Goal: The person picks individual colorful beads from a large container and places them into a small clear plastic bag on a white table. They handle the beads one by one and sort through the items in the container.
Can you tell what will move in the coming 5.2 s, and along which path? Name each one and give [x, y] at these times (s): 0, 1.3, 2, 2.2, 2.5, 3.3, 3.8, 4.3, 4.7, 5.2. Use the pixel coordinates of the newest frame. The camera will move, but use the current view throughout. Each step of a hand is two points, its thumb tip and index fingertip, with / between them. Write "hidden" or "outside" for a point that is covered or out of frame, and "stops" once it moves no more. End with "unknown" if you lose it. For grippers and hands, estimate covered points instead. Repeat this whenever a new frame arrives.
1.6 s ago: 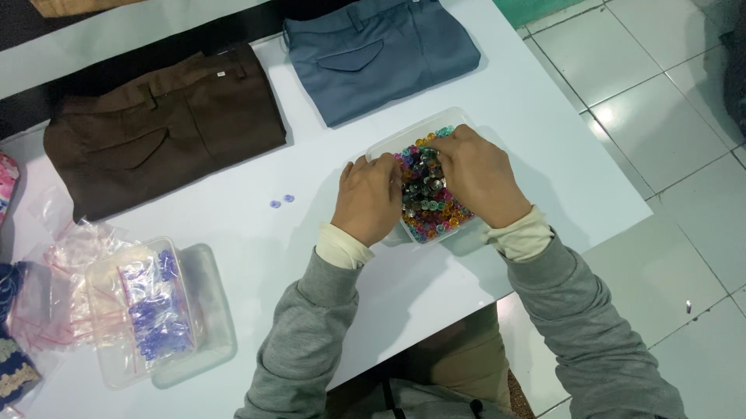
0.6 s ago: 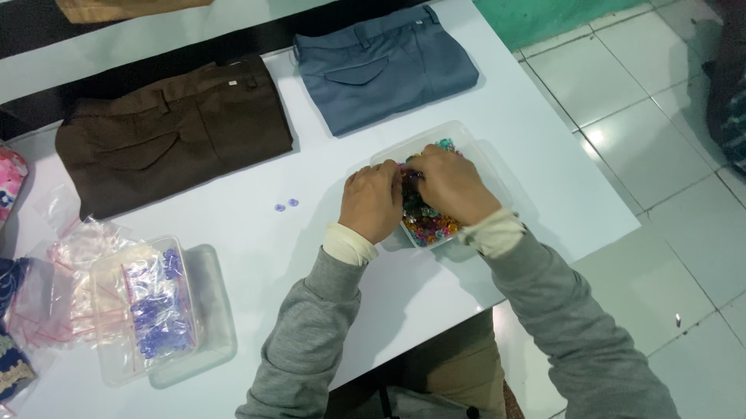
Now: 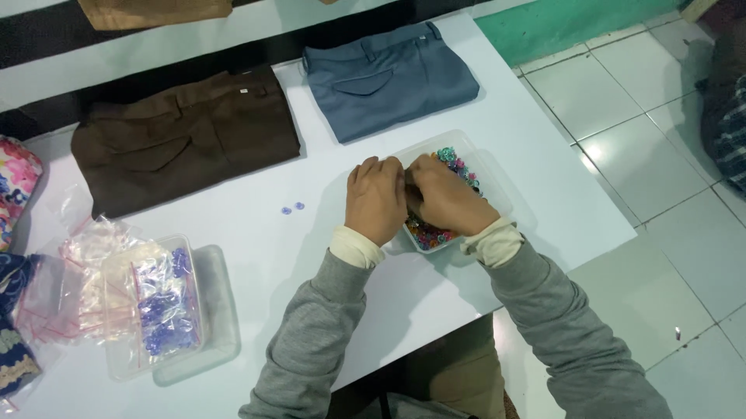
small purple bead: hidden hidden hidden [429, 177] [403, 185] [291, 224] stops
small purple bead: hidden hidden hidden [434, 178] [410, 184] [300, 223] stops
left hand: [397, 182]/[399, 181] [411, 206]/[414, 188] [423, 186]/[429, 179] [427, 188]/[432, 178] [401, 195]/[405, 185] [288, 232]/[286, 227] [288, 231]/[283, 225] [284, 231]/[279, 222] [285, 226]/[282, 222] [287, 225]/[282, 219]
right hand: [413, 194]/[408, 186] [472, 168]/[463, 158] [452, 183]/[445, 172] [438, 182]/[429, 176] [408, 190]/[398, 179] [299, 231]/[296, 225] [298, 225]/[296, 218] stops

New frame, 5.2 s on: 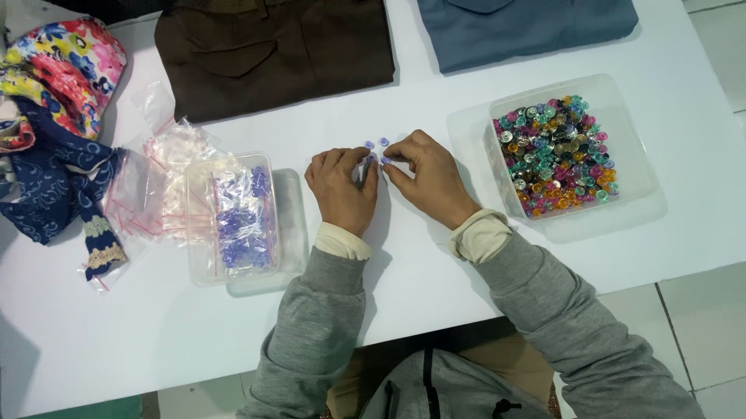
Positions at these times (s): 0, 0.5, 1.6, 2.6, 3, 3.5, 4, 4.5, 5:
left hand: [372, 163]/[368, 155] [373, 160]/[371, 158] [374, 162]/[370, 158] [371, 175]/[364, 168] [383, 218]/[376, 191] [441, 292]/[412, 249] [573, 243]/[604, 227] [530, 173]/[532, 170] [521, 142]/[548, 116]
right hand: [388, 167]/[386, 156] [388, 160]/[383, 157] [387, 161]/[387, 158] [400, 170]/[397, 160] [411, 207]/[408, 185] [465, 322]/[472, 271] [533, 336]/[528, 299] [692, 261]/[691, 222] [552, 166]/[551, 126]

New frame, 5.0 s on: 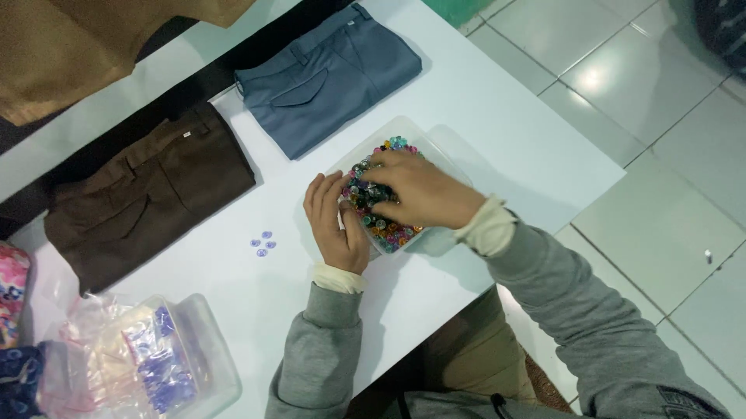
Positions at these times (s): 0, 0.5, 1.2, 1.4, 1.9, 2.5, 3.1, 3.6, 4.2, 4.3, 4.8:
left hand: [340, 202]/[348, 176] [333, 202]/[337, 179] [382, 193]/[386, 173] [390, 201]/[397, 193] [362, 188]/[371, 171] [386, 196]/[387, 193] [383, 190]/[386, 191] [378, 198]/[378, 190] [368, 197]/[368, 195] [369, 198]/[369, 196] [376, 197]/[379, 189]
right hand: [373, 208]/[361, 178] [404, 211]/[390, 202] [421, 206]/[414, 206] [439, 205]/[432, 204] [411, 177]/[395, 167] [442, 161]/[417, 150] [439, 161]/[415, 155] [417, 186]/[415, 172] [423, 169]/[414, 160] [416, 167]/[408, 157] [391, 187]/[387, 178]

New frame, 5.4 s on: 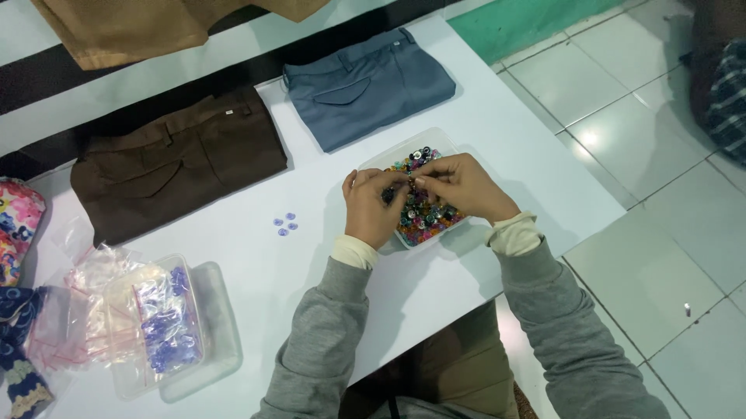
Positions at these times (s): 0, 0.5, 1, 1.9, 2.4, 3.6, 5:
small purple bead: [407, 178] [359, 202] [321, 238] [285, 240] stops
small purple bead: [414, 178] [416, 179] [336, 230] [296, 234] stops
left hand: [406, 188]/[408, 178] [359, 209]/[355, 199] [325, 246]/[317, 239] [286, 250]/[281, 245] [284, 245]/[277, 242] stops
right hand: [421, 183]/[413, 177] [418, 189]/[412, 177] [334, 247]/[324, 238] [298, 241]/[292, 235] [297, 240]/[293, 235] [291, 246]/[289, 235] [291, 242]/[294, 238]

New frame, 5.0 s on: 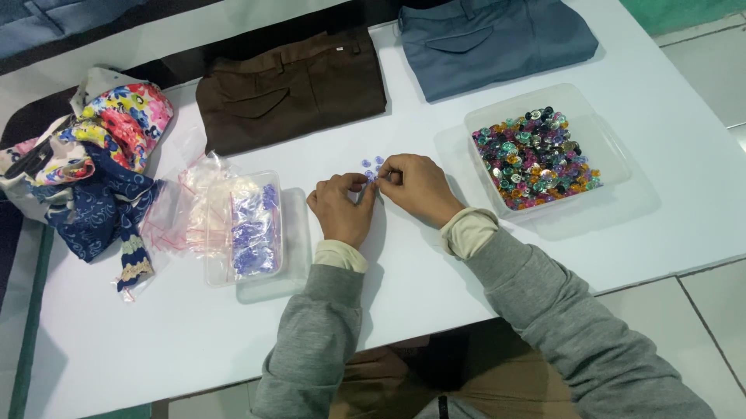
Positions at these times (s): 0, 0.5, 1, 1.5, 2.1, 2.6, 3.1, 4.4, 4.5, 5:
left hand: [374, 186]/[367, 184] [373, 187]/[367, 183] [367, 192]/[361, 184] [406, 241]/[391, 210] [530, 238]/[537, 218] [523, 157]/[527, 149] [490, 131]/[517, 104] [492, 141]/[511, 125] [492, 140]/[517, 128] [499, 143]/[511, 143]
right hand: [379, 182]/[382, 180] [380, 180]/[384, 180] [393, 179]/[389, 175] [409, 230]/[402, 209] [598, 270]/[589, 244] [589, 215]/[572, 201] [528, 224]/[526, 198] [569, 156]/[557, 144] [567, 158]/[555, 146] [607, 137]/[591, 90]

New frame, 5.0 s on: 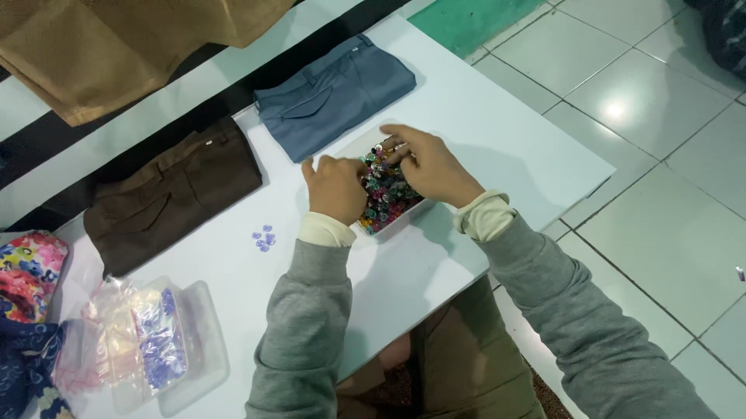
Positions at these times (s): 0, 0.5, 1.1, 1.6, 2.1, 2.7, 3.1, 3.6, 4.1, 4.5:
left hand: [350, 182]/[363, 177] [355, 182]/[353, 176] [362, 187]/[368, 174] [357, 193]/[362, 179] [372, 178]/[370, 161] [352, 191]/[357, 187] [348, 191]/[356, 184] [350, 189]/[356, 184] [352, 190]/[358, 173] [363, 196]/[364, 191]
right hand: [409, 157]/[382, 126] [407, 155]/[392, 120] [404, 171]/[377, 151] [390, 186]/[373, 175] [385, 166]/[373, 138] [377, 194]/[371, 181] [376, 192]/[367, 175] [385, 183]/[376, 170] [387, 160]/[374, 154] [386, 178]/[378, 170]

